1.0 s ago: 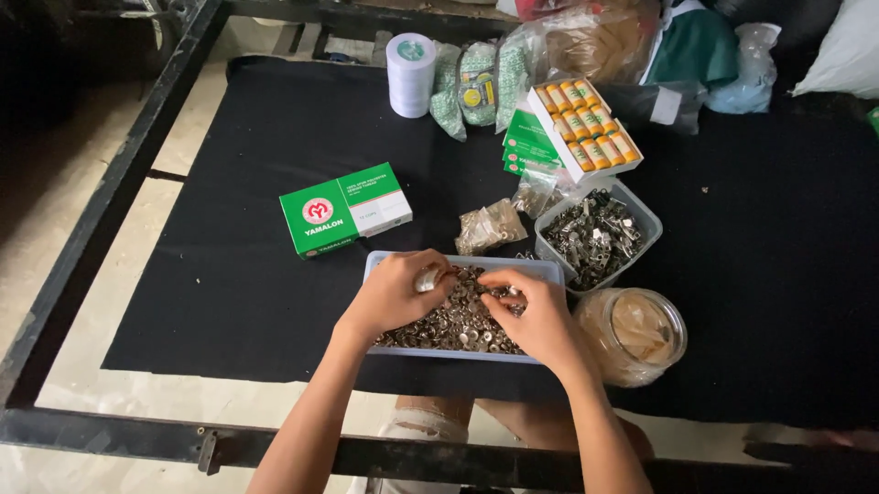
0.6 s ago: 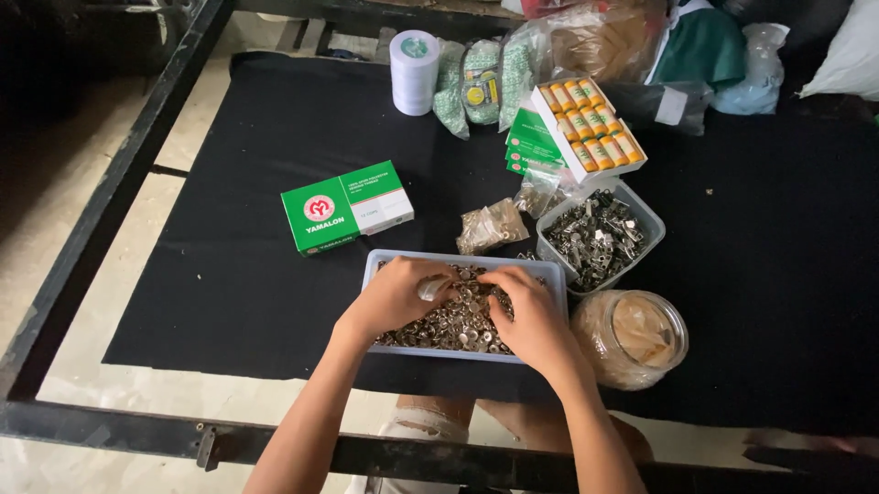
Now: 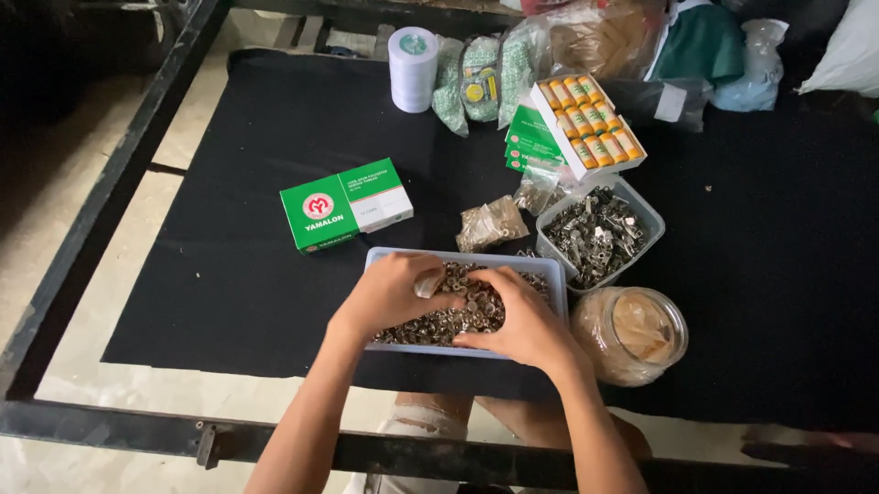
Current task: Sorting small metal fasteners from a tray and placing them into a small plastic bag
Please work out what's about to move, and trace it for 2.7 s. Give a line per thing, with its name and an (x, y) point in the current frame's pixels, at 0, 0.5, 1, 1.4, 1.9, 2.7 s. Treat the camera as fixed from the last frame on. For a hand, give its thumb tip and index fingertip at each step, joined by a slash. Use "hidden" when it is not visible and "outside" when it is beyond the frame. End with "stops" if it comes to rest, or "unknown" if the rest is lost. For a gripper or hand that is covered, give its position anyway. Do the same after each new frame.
small clear plastic bag: (429, 283) (439, 291) (426, 276) (430, 290) (444, 307) (435, 291)
left hand: (462, 304)/(439, 286) (464, 320)/(455, 282) (455, 279)/(451, 268) (408, 292)/(410, 287) (436, 313)/(436, 297) (456, 328)/(451, 290)
right hand: (457, 341)/(474, 275) (468, 312)/(474, 277) (482, 300)/(472, 282) (486, 318)/(507, 296) (439, 342)/(496, 289) (480, 316)/(479, 279)

